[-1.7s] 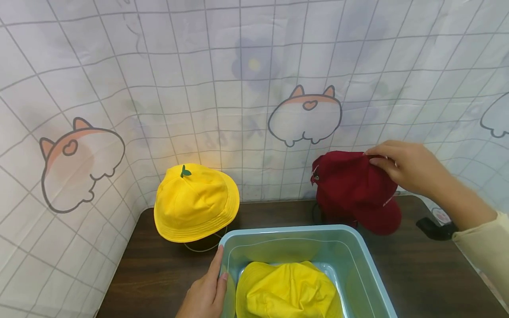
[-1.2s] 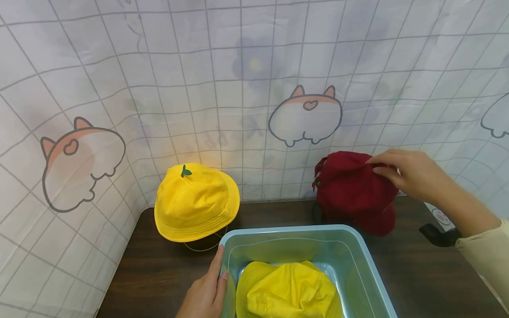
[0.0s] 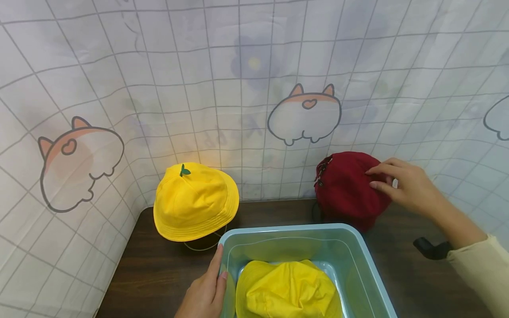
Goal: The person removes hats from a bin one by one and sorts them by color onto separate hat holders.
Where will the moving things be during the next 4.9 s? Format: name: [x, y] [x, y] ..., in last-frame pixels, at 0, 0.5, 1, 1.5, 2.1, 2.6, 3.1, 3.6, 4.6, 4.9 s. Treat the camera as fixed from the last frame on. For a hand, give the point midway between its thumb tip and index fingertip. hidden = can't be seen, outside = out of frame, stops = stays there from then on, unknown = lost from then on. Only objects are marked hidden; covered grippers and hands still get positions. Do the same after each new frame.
left hand: [227, 253] [227, 251] [253, 223] [305, 183] [325, 176] [318, 180] [311, 181] [313, 180] [254, 236] [244, 237]
right hand: [364, 180] [378, 173] [404, 169] [389, 200] [369, 215] [367, 217] [361, 219] [362, 219] [373, 183] [338, 198]

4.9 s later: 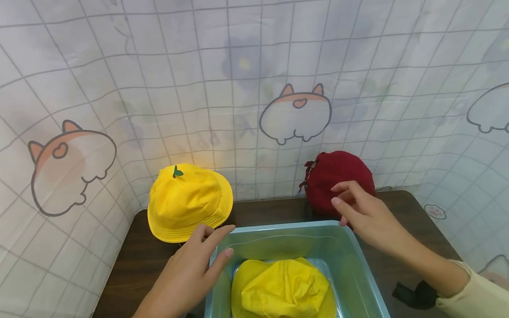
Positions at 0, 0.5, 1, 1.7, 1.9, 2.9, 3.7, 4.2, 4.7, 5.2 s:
plain yellow bucket hat: [283, 290] [283, 290] [283, 290] [267, 287] [267, 288] [279, 288] [281, 264] [257, 222] [215, 182] [185, 180]
left hand: [237, 236] [223, 245] [223, 249] stops
right hand: [329, 196] [285, 238] [270, 277] [280, 301] [280, 298] [285, 268] [290, 226] [272, 184] [231, 146] [190, 141]

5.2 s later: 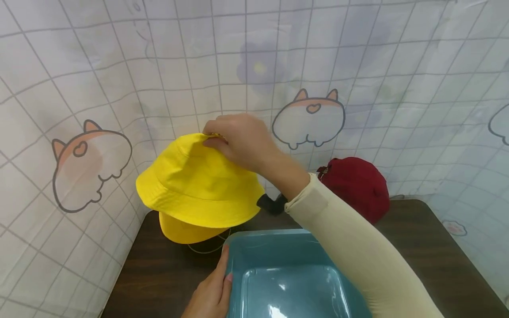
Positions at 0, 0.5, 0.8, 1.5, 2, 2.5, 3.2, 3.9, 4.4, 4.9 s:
plain yellow bucket hat: [200, 181] [188, 180] [190, 194] [193, 200] [193, 200] [196, 200] [197, 201] stops
left hand: [233, 255] [233, 256] [233, 256] [233, 254] [174, 226] [153, 213] [161, 214] [155, 198] [163, 189] [168, 205]
right hand: [206, 143] [187, 149] [186, 161] [196, 150] [232, 149] [231, 177] [237, 182] [238, 193] [241, 200] [242, 198]

